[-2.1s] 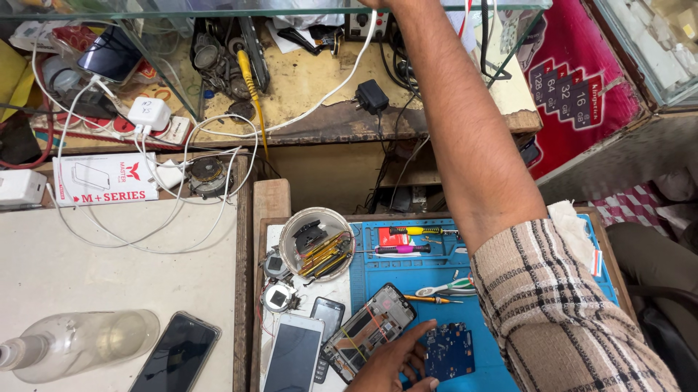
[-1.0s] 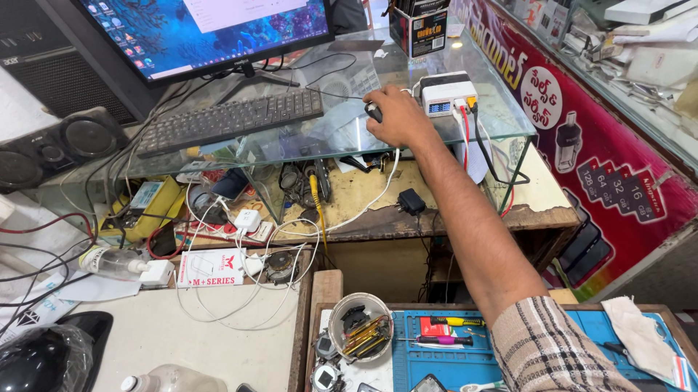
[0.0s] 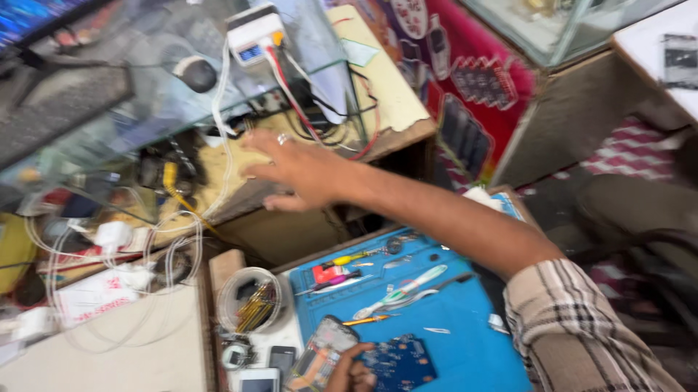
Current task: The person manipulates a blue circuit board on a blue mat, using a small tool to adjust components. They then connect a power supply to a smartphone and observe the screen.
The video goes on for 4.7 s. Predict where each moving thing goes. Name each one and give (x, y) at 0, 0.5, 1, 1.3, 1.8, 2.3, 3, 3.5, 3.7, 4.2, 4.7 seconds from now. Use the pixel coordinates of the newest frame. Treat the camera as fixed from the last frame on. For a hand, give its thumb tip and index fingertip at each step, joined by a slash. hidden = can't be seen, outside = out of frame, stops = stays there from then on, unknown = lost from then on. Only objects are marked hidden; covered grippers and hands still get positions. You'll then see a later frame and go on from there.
blue circuit board: (399, 363) (398, 359) (415, 356) (405, 349) (378, 342) (384, 349) (390, 366) (377, 348) (368, 348) (378, 351) (369, 339)
small metal blade: (436, 330) (436, 330) (436, 330) (436, 330) (436, 330) (436, 330) (436, 330) (436, 330) (437, 321) (438, 311) hidden
left hand: (371, 376)/(365, 348) (371, 353)/(371, 335) (381, 350)/(381, 333) (373, 348)/(367, 326) (339, 332)/(330, 308) (349, 343)/(339, 318) (363, 369)/(395, 331) (357, 361)/(372, 308) (355, 358)/(365, 309) (382, 356)/(372, 312) (370, 346)/(357, 307)
right hand: (272, 205)/(247, 171) (426, 360)/(400, 313) (441, 391)/(412, 318) (440, 381)/(418, 318) (436, 383)/(414, 323) (434, 391)/(414, 334) outside/(396, 334) (454, 324)/(444, 309) (457, 323)/(444, 312) (443, 309)/(432, 301) (449, 313)/(440, 304)

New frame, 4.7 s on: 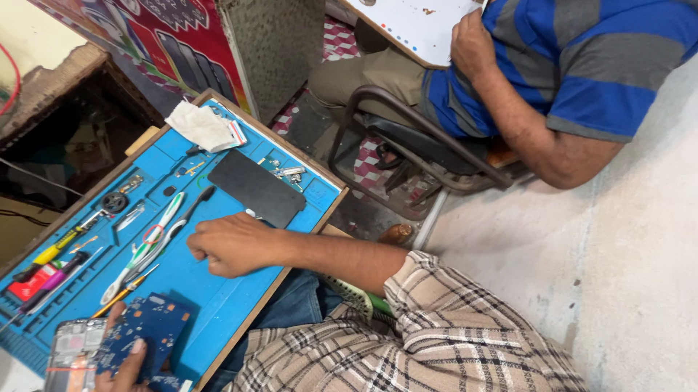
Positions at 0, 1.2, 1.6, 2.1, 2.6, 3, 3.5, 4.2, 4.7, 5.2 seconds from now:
blue circuit board: (144, 334) (155, 318) (162, 317) (160, 315) (161, 316) (162, 317) (163, 318) (164, 318) (161, 319) (158, 313)
small metal blade: hidden (186, 281) (189, 284) (190, 284) (191, 288) (192, 286) (191, 287) (190, 283) (188, 281) (195, 260)
left hand: (143, 341)/(116, 307) (158, 321)/(120, 305) (165, 319)/(130, 303) (164, 319)/(129, 303) (165, 318)/(130, 302) (165, 318)/(130, 303) (165, 320)/(131, 305) (167, 320)/(130, 305) (162, 324)/(127, 307) (160, 332)/(120, 305)
right hand: (216, 261)/(204, 257) (195, 280)/(185, 279) (198, 279)/(189, 282) (201, 277)/(190, 281) (201, 279)/(191, 282) (201, 282)/(192, 285) (200, 282)/(189, 286) (201, 279)/(191, 283) (199, 277)/(188, 277) (205, 258)/(192, 257)

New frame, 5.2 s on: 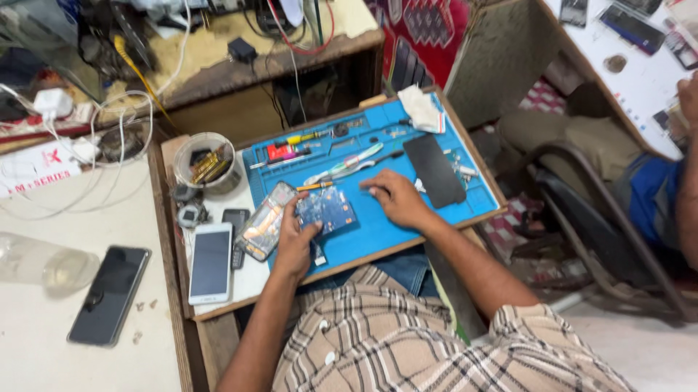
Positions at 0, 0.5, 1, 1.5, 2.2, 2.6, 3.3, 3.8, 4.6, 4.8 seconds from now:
small metal blade: (363, 189) (357, 193) (359, 184) (356, 197) (352, 197) (354, 202) (355, 203) (356, 202) (358, 204) (360, 207)
left hand: (321, 224)/(307, 193) (331, 221)/(311, 187) (338, 224)/(318, 185) (332, 222)/(320, 190) (335, 224)/(315, 183) (335, 223)/(316, 184) (336, 224)/(317, 186) stops
right hand: (371, 191)/(363, 186) (366, 194)/(362, 190) (367, 188)/(360, 182) (365, 197)/(360, 193) (361, 198)/(355, 196) (361, 199)/(355, 197) (362, 201)/(357, 200) stops

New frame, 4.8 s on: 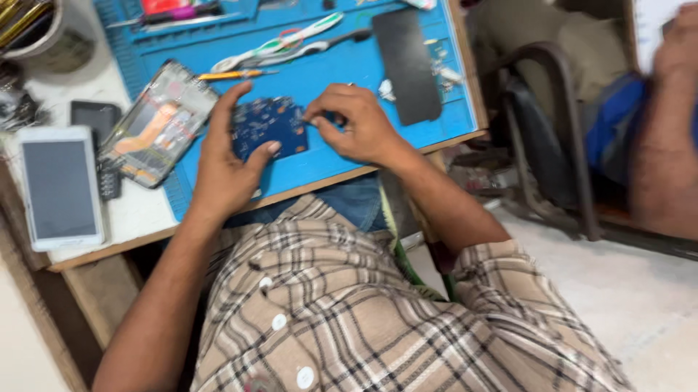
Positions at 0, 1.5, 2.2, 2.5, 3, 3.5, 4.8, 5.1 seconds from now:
blue circuit board: (269, 127) (250, 127) (251, 133) (252, 131) (255, 130) (256, 130) (256, 124) (255, 115)
small metal blade: (305, 121) (314, 79) (300, 100) (295, 110) (295, 115) (294, 116) (305, 88) (318, 75)
left hand: (276, 146)/(245, 82) (259, 147)/(231, 86) (259, 150)/(230, 93) (261, 148)/(232, 92) (264, 149)/(240, 98) (265, 148)/(241, 99) (262, 144)/(238, 94) (266, 139)/(223, 73)
right hand: (313, 116)/(306, 112) (321, 81)/(309, 59) (312, 99)/(301, 94) (308, 111)/(303, 106) (306, 114)/(299, 111) (305, 116)/(298, 113) (315, 90)/(312, 84) (336, 91)/(332, 82)

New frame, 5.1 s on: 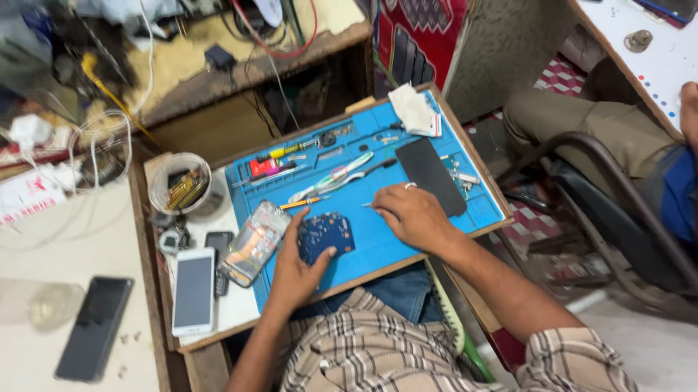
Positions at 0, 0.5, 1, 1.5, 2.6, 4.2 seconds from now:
blue circuit board: (325, 236) (324, 220) stops
small metal blade: (368, 205) (368, 186) stops
left hand: (332, 253)/(305, 211) (340, 284)/(335, 242) (342, 316)/(349, 278) (94, 38)/(78, 21) outside outside
right hand: (381, 213)/(378, 207) (397, 212)/(395, 207) (383, 184)/(382, 176) (341, 79)/(341, 75) outside outside

